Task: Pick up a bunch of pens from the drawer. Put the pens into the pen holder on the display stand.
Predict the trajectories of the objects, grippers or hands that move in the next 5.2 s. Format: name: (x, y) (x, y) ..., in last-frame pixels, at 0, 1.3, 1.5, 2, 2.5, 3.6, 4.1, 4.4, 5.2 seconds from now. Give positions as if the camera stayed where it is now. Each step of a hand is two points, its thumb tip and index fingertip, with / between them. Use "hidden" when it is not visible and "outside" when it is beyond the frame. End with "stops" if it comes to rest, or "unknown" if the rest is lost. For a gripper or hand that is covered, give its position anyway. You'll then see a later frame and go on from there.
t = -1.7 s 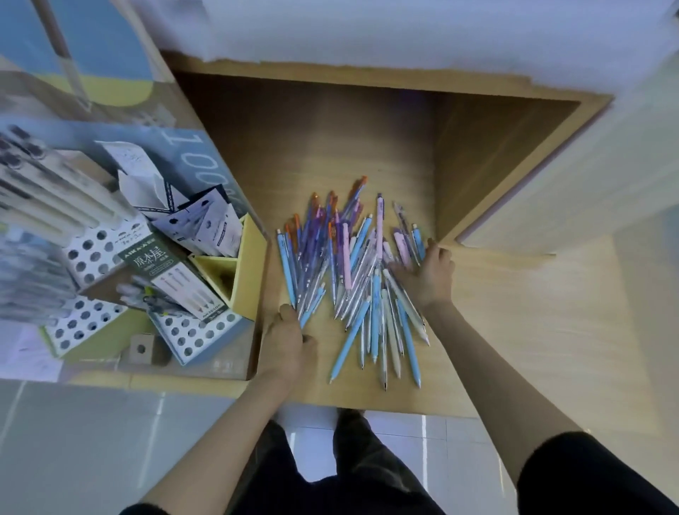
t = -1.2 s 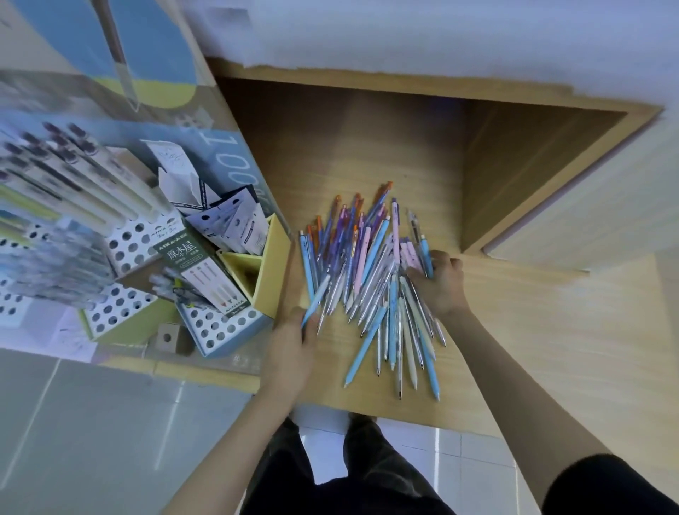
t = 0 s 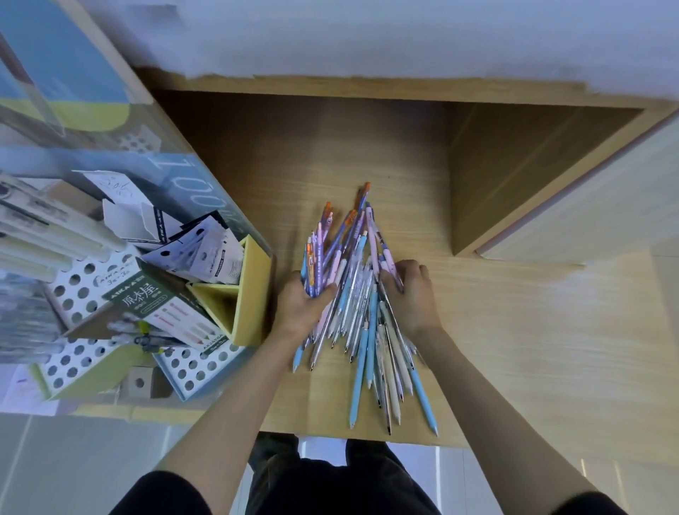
bunch of assorted pens: (324, 274) (349, 318) (349, 314) (331, 325) (328, 296) outside outside outside outside
small bunch of purple and blue pens: hidden hidden (367, 247) (416, 226) (386, 286) outside outside outside outside
left hand: (334, 284)/(326, 278) (376, 332)/(373, 309) (375, 326)/(369, 300) (353, 331)/(351, 310) (351, 296)/(352, 268) outside outside outside outside
right hand: (384, 271)/(392, 270) (358, 236)/(349, 230) (361, 240)/(360, 226) (429, 183)/(427, 197) (343, 279)/(350, 277) outside outside outside outside

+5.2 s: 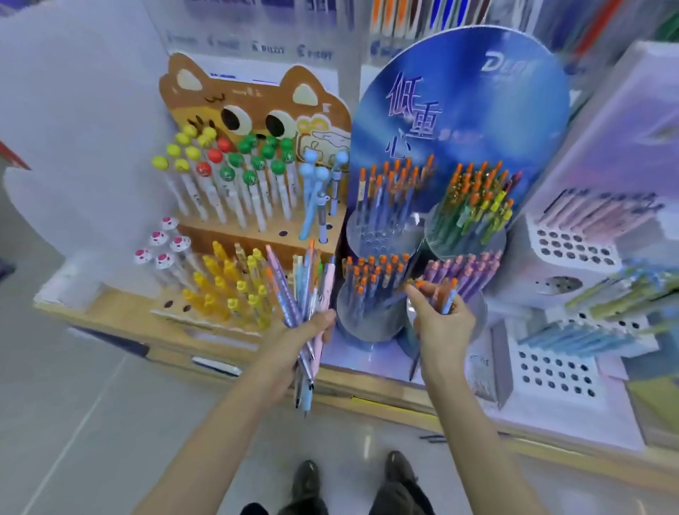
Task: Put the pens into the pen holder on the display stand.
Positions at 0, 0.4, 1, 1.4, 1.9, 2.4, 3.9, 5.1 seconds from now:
bunch of assorted pens: (302, 319) (284, 326) (291, 328) (291, 334) (352, 311) (401, 305) (309, 333) (302, 345)
small bunch of purple and blue pens: (433, 319) (409, 308) (415, 303) (390, 307) (401, 335) (430, 309) hidden hidden
blue pen with orange top: (397, 297) (376, 300) (380, 301) (366, 303) hidden hidden hidden hidden
blue pen with orange top: hidden hidden hidden hidden hidden (454, 296) (400, 305) hidden
pink pen: (321, 316) (304, 320) (311, 322) (307, 327) (368, 309) hidden hidden hidden
left hand: (331, 313)/(329, 325) (312, 322)/(314, 321) (320, 321)/(321, 320) (318, 328)/(318, 323) (383, 321)/(383, 304) (440, 312)/(429, 280) (333, 333)/(331, 314) (331, 350)/(332, 327)
right hand: (409, 283)/(412, 282) (379, 293)/(382, 293) (387, 289)/(388, 289) (364, 299)/(370, 304) (417, 287)/(404, 296) (453, 262)/(438, 244) (401, 307)/(395, 305) (333, 320)/(334, 329)

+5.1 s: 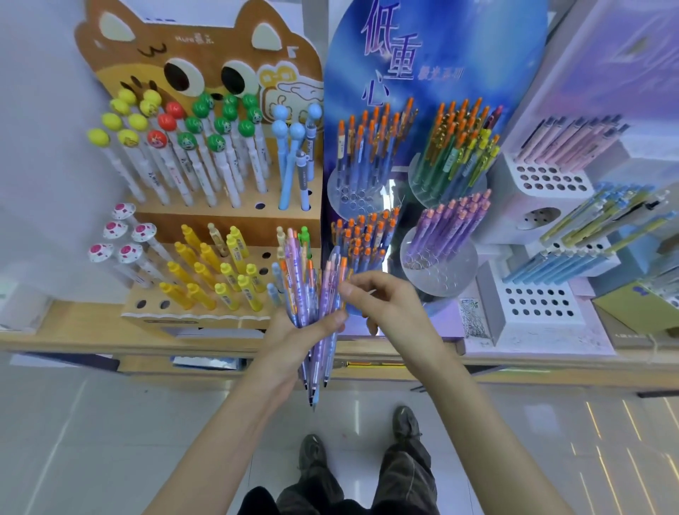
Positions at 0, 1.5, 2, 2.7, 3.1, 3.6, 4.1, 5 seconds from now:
bunch of assorted pens: (311, 316) (257, 317) (255, 310) (258, 308) (259, 304) (255, 305) (279, 298) (424, 264)
blue pen with orange top: (336, 313) (357, 275) (348, 257) (349, 256) (342, 247) (346, 250) hidden hidden
pink pen: hidden (280, 313) (279, 305) (280, 304) (282, 300) (280, 298) (308, 294) (518, 248)
left hand: (345, 315)/(338, 294) (284, 310)/(285, 295) (284, 299)/(280, 288) (287, 300)/(286, 285) (286, 296)/(283, 280) (285, 297)/(281, 276) (312, 293)/(309, 272) (458, 260)/(461, 262)
right hand: (339, 284)/(342, 294) (347, 271)/(353, 274) (340, 256)/(349, 242) (350, 246)/(352, 253) (343, 236)/(341, 236) (353, 247)/(339, 244) (314, 262)/(314, 270) (531, 231)/(540, 231)

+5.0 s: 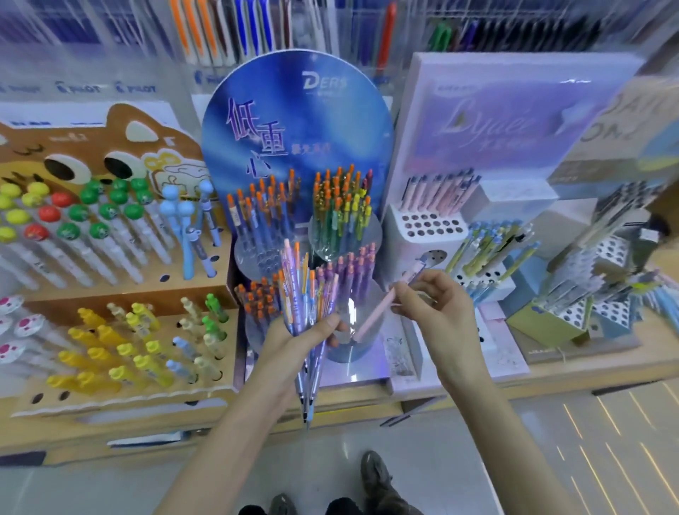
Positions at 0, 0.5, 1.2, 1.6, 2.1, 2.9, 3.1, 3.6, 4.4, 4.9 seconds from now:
bunch of assorted pens: (306, 327) (365, 256) (370, 255) (377, 257) (380, 275) (286, 352) (282, 347) (267, 344) (259, 335) (283, 332)
pink pen: (388, 301) (480, 184) (449, 194) (447, 195) hidden hidden hidden hidden hidden hidden
purple pen: hidden hidden hidden hidden (403, 277) (388, 285) (374, 289) (351, 292) (340, 284) hidden
light blue pen: hidden hidden hidden hidden hidden hidden hidden hidden (282, 334) (309, 358)
left hand: (336, 319)/(341, 319) (395, 245)/(386, 240) (396, 242)/(392, 235) (407, 243)/(398, 237) (416, 264)/(405, 255) (313, 335)/(313, 329) (311, 333)/(310, 327) (298, 332)/(296, 326) (283, 321)/(285, 302) (312, 319)/(317, 297)
right hand: (398, 284)/(404, 284) (479, 181)/(479, 188) (454, 178)/(457, 186) (443, 178)/(453, 183) (408, 235)/(409, 246) (403, 273)/(406, 266) (388, 285)/(390, 275) (358, 285)/(358, 273) (334, 282)/(340, 261) (317, 306)/(313, 312)

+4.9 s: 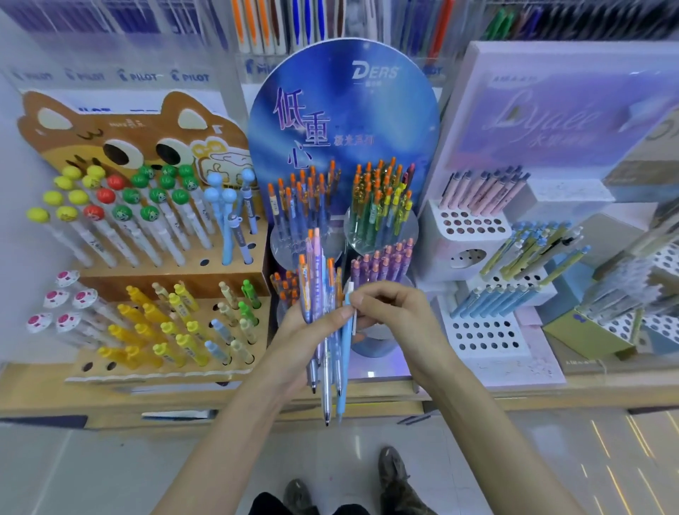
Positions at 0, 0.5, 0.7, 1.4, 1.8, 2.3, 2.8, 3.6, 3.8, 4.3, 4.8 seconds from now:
bunch of assorted pens: (320, 321) (399, 323) (431, 322) (460, 321) (456, 326) (453, 332) (384, 327) (256, 353) (252, 354) (231, 360) (226, 365)
light blue pen: (345, 348) (528, 322) (560, 309) (525, 313) (523, 311) hidden hidden hidden hidden hidden hidden
blue pen with orange top: hidden hidden hidden hidden hidden (476, 334) (479, 283) (337, 314) (328, 318) (306, 343) (322, 330)
light blue pen: hidden hidden hidden hidden hidden (472, 309) (400, 305) (264, 331) (261, 331) (240, 339) (232, 344)
left hand: (349, 311)/(355, 289) (423, 318)/(426, 318) (457, 313)/(455, 319) (479, 308)/(488, 316) (471, 312)/(485, 315) (482, 323)/(479, 312) (403, 313)/(414, 312) (275, 338)/(282, 338) (274, 340)/(279, 338) (253, 350)/(258, 348) (248, 353)/(253, 352)
right hand: (354, 298)/(350, 304) (553, 288)/(553, 301) (574, 289)/(575, 296) (529, 313)/(535, 323) (524, 310)/(532, 316) (477, 292)/(479, 303) (492, 242)/(490, 233) (351, 308)/(346, 294) (347, 315)/(342, 302) (319, 348)/(313, 334) (325, 328)/(321, 327)

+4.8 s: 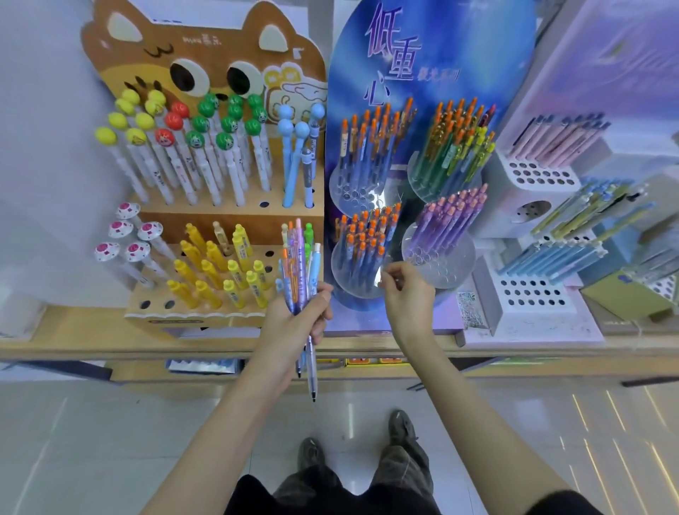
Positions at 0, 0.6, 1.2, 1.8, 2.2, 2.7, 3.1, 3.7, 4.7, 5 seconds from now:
bunch of assorted pens: (302, 302) (306, 298) (372, 263) (468, 239) (495, 232) (502, 231) (496, 230) (494, 216) outside outside
blue pen with orange top: (386, 277) (378, 254) hidden hidden hidden hidden hidden hidden hidden hidden
light blue pen: (313, 279) (321, 274) (428, 265) (601, 258) (590, 261) (579, 262) (584, 254) hidden hidden hidden
clear white pen: hidden hidden hidden (491, 286) (517, 266) (526, 263) (522, 264) (535, 244) outside outside
left hand: (324, 291)/(329, 290) (326, 288)/(341, 281) (406, 254)/(411, 249) (500, 242)/(484, 250) (532, 238)/(506, 246) (541, 238)/(513, 244) (546, 236)/(506, 239) (526, 206)/(521, 223) outside outside
right hand: (387, 276)/(382, 275) (379, 244)/(384, 233) (441, 237)/(435, 244) (611, 253)/(618, 249) (595, 258)/(596, 254) (577, 268)/(579, 267) (560, 266)/(567, 260) (524, 249)/(534, 235) outside outside

